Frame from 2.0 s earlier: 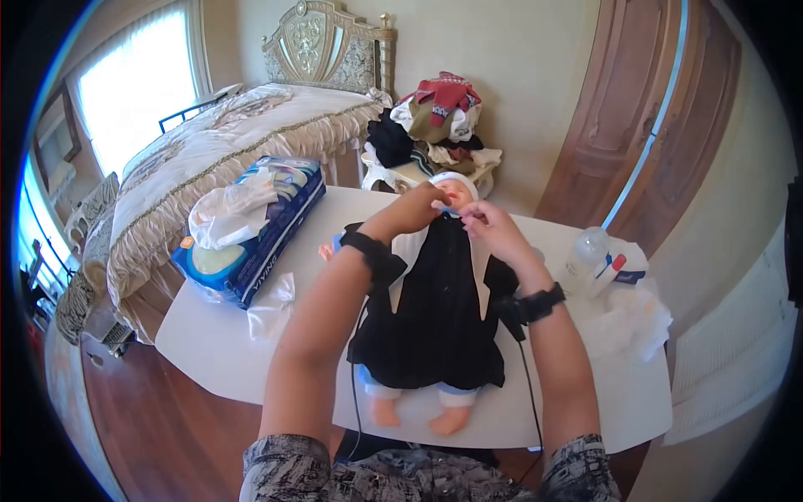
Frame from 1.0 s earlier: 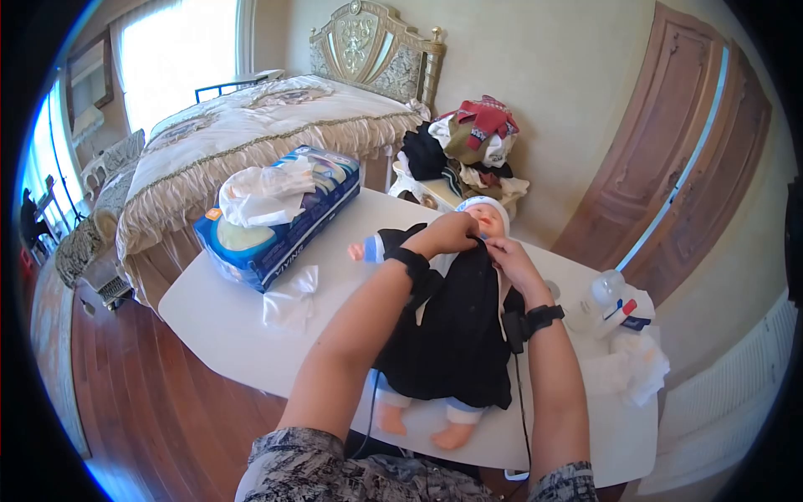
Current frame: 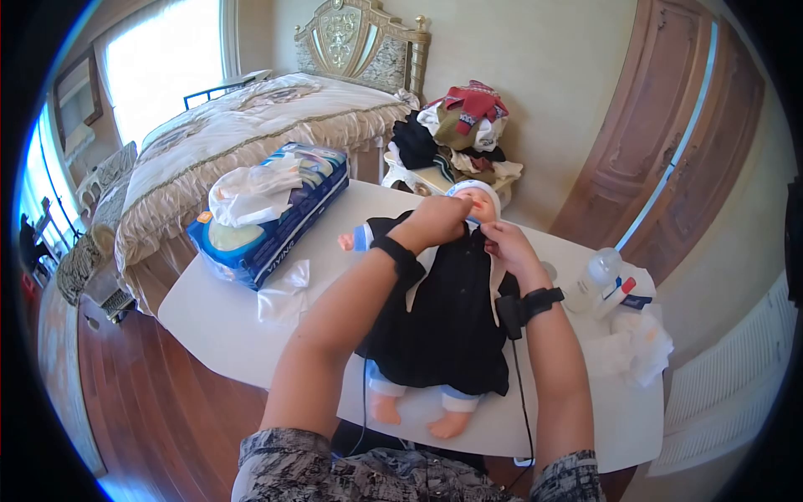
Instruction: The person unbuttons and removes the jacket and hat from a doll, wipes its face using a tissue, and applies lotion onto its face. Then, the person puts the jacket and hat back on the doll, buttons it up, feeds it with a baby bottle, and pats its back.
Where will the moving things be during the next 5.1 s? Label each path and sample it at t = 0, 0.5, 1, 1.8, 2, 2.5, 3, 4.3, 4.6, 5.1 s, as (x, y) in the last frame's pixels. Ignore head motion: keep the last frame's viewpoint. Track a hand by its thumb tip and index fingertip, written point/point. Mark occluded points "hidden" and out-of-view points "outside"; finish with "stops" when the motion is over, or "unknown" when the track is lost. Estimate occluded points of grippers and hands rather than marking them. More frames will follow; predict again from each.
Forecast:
black jacket with cream collar: (445, 314) (445, 315) (447, 313) (454, 313) (455, 314) (456, 313) (460, 313) stops
left hand: (456, 223)/(463, 216) (461, 260)/(467, 249) (459, 251)/(463, 243) (459, 257)/(463, 249) (457, 255)/(462, 249) (443, 247)/(458, 236) (456, 270)/(462, 262) (459, 270)/(470, 260) (463, 265)/(471, 257) (466, 262)/(475, 255)
right hand: (482, 228)/(478, 230) (475, 257)/(473, 240) (470, 258)/(469, 253) (468, 261)/(468, 256) (468, 260)/(468, 256) (486, 247)/(489, 249) (473, 278)/(468, 274) (477, 260)/(472, 264) (483, 255)/(474, 258) (484, 253)/(478, 254)

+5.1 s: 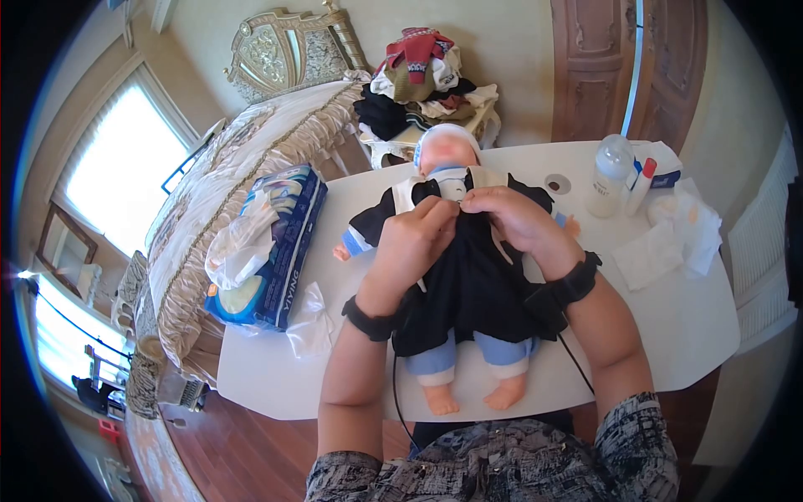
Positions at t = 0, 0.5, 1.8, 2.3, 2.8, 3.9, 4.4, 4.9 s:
black jacket with cream collar: (467, 272) (467, 272) (468, 270) (469, 265) (468, 260) (527, 278) (527, 260) (531, 261)
left hand: (448, 224)/(453, 213) (448, 226)/(453, 215) (455, 247)/(453, 227) (449, 236)/(447, 222) (445, 225)/(450, 210) (462, 228)/(466, 211) (496, 211)/(515, 190) (519, 222)/(539, 192)
right hand: (466, 203)/(459, 208) (466, 205)/(459, 210) (471, 242)/(473, 239) (461, 225)/(463, 237) (469, 202)/(463, 217) (506, 223)/(516, 205) (543, 187)/(543, 183) (547, 197)/(550, 183)

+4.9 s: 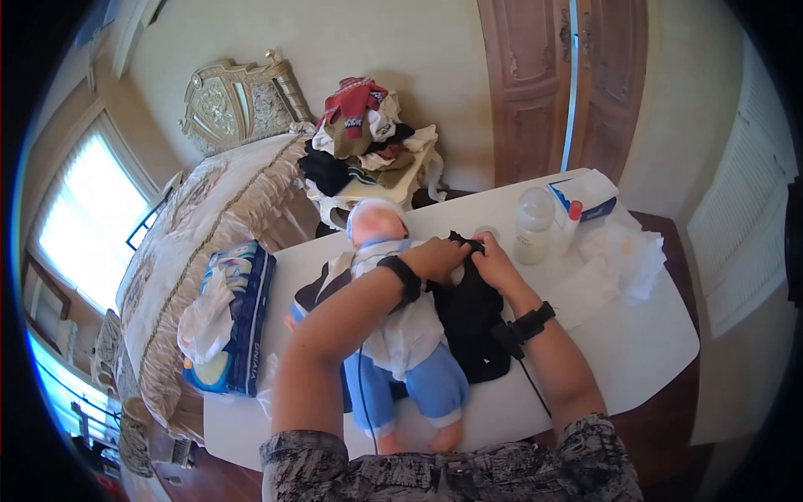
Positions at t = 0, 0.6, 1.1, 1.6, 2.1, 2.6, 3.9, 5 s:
baby doll in blue and white overalls: (399, 321) (396, 317) (393, 317) (394, 322) (383, 317) (383, 317) (388, 315) (401, 313)
black jacket with cream collar: (469, 310) (464, 311) (465, 316) (475, 320) (341, 345) (335, 361) (314, 343) (320, 340)
left hand: (446, 283)/(463, 251) (420, 260)/(450, 249) (411, 253)/(434, 231) (414, 253)/(428, 219) (308, 294)/(304, 284) (297, 308)/(302, 299) (297, 305)/(303, 285) (281, 329)/(284, 328)
right hand: (472, 255)/(475, 241) (481, 269)/(480, 255) (486, 266)/(487, 248) (466, 257)/(456, 247) (486, 233)/(468, 237) (368, 284)/(362, 273) (313, 278)/(311, 274) (332, 272)/(321, 252)

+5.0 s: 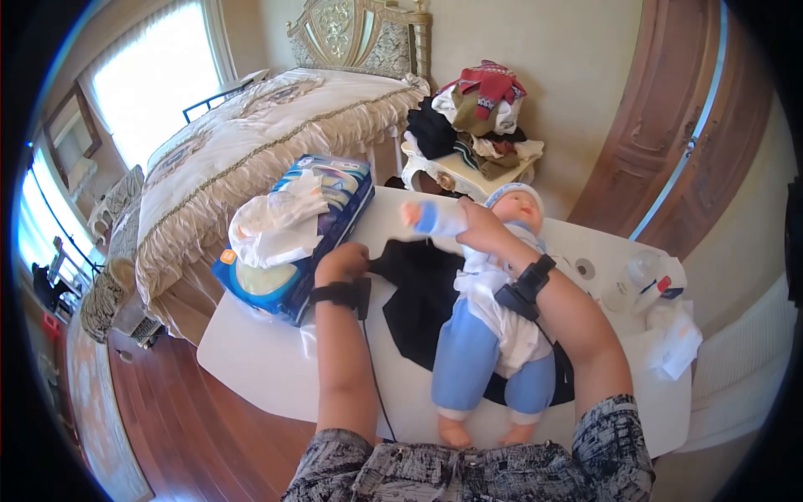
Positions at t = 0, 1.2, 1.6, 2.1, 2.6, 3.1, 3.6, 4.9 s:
baby doll in blue and white overalls: (502, 304) (492, 302) (492, 305) (491, 301) (504, 308) (529, 318) (521, 322) (516, 318)
black jacket with cream collar: (420, 299) (579, 355) (579, 355) (579, 355) (579, 355) (579, 355) (426, 331) (440, 216)
left hand: (361, 267)/(363, 267) (449, 271)/(426, 246) (454, 255)/(441, 262) (464, 248)/(461, 250) (488, 274)/(478, 234) (493, 285)/(497, 261) (483, 260)/(498, 245) (389, 195)/(385, 193)
right hand: (458, 236)/(455, 211) (552, 282)/(560, 259) (534, 265)/(547, 253) (539, 247)/(535, 249) (567, 249)/(546, 235) (597, 274)/(554, 248) (586, 284)/(561, 259) (569, 269)/(567, 238)

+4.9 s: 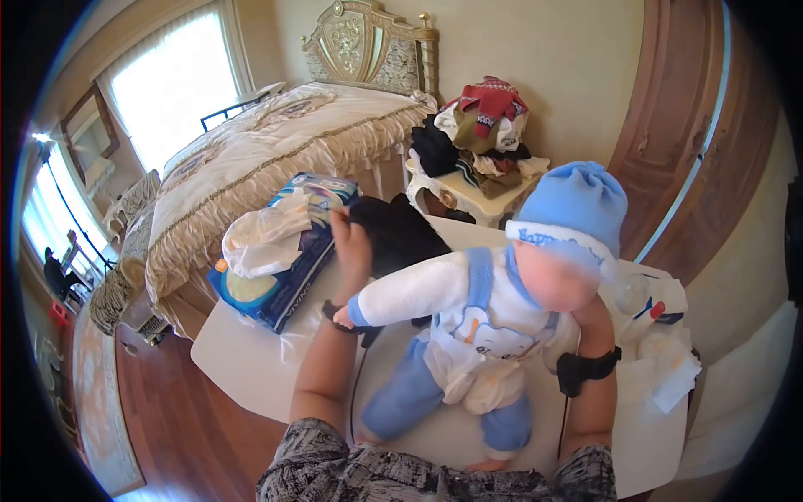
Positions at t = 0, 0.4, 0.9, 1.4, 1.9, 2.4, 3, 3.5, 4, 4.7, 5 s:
baby doll in blue and white overalls: (486, 341) (482, 344) (481, 339) (473, 348) (470, 346) (468, 339) (473, 343) (465, 337) (467, 336) (486, 323) (481, 340)
black jacket with cream collar: (395, 238) (338, 254) (361, 255) (374, 229) stops
blue baby hat with white brim: (571, 211) (571, 211) (571, 211) (547, 225) (503, 199) (370, 203) (348, 266) stops
left hand: (359, 216)/(355, 213) (307, 215)/(302, 204) (379, 240)/(384, 218) (554, 180)/(555, 189) (465, 154)/(490, 160) (360, 167)/(365, 169) (426, 295)/(446, 256) (433, 302)/(430, 274) (434, 299)/(425, 274) (434, 305)/(430, 293) (425, 346)/(425, 331)
right hand: (540, 295)/(542, 261) (534, 289)/(534, 258) (531, 293)/(529, 256) (534, 302)/(528, 269) (526, 327)/(517, 264) (528, 329)/(517, 275) (531, 329)/(521, 270) (514, 314)/(521, 281) (514, 301)/(524, 272) (502, 267)/(502, 245) (494, 289)/(487, 266)

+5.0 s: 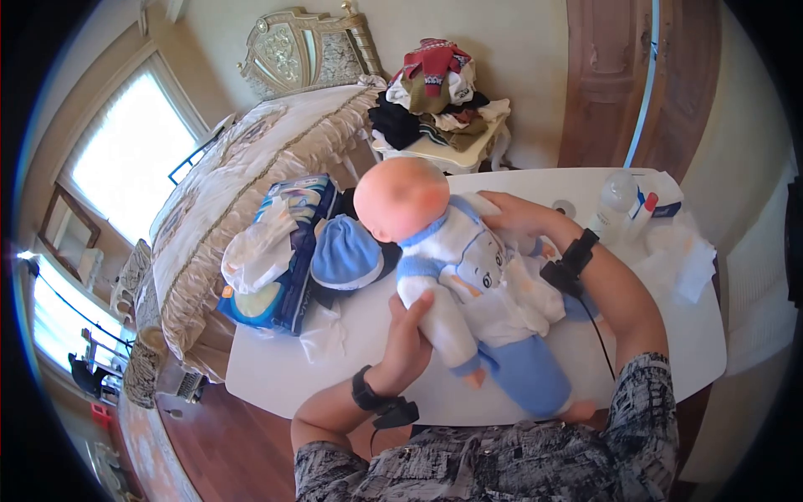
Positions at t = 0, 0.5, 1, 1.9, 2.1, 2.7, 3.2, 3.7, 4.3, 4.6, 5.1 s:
baby doll in blue and white overalls: (483, 276) (489, 292) (489, 298) (478, 302) stops
white tissue: (647, 271) (647, 271) (647, 271) (647, 271) (647, 271) (644, 280) (564, 248) (365, 253) (351, 226) (346, 202) (333, 215)
left hand: (426, 293)/(424, 281) (427, 323)/(427, 312) (427, 336)/(435, 321) (398, 339)/(393, 318) (368, 317)/(366, 291) (479, 324)/(492, 279) (479, 327)/(490, 277) (481, 332)/(489, 278) (481, 330)/(485, 283) (391, 257)/(380, 244) (357, 210)/(326, 188)
right hand: (478, 224)/(466, 206) (462, 243)/(455, 232) (453, 252)/(441, 244) (482, 262)/(470, 232) (526, 270)/(512, 237) (637, 290)/(636, 276) (592, 242)/(589, 231) (413, 253)/(392, 249) (397, 214)/(379, 209) (385, 189)/(383, 171) (389, 228)/(390, 159)

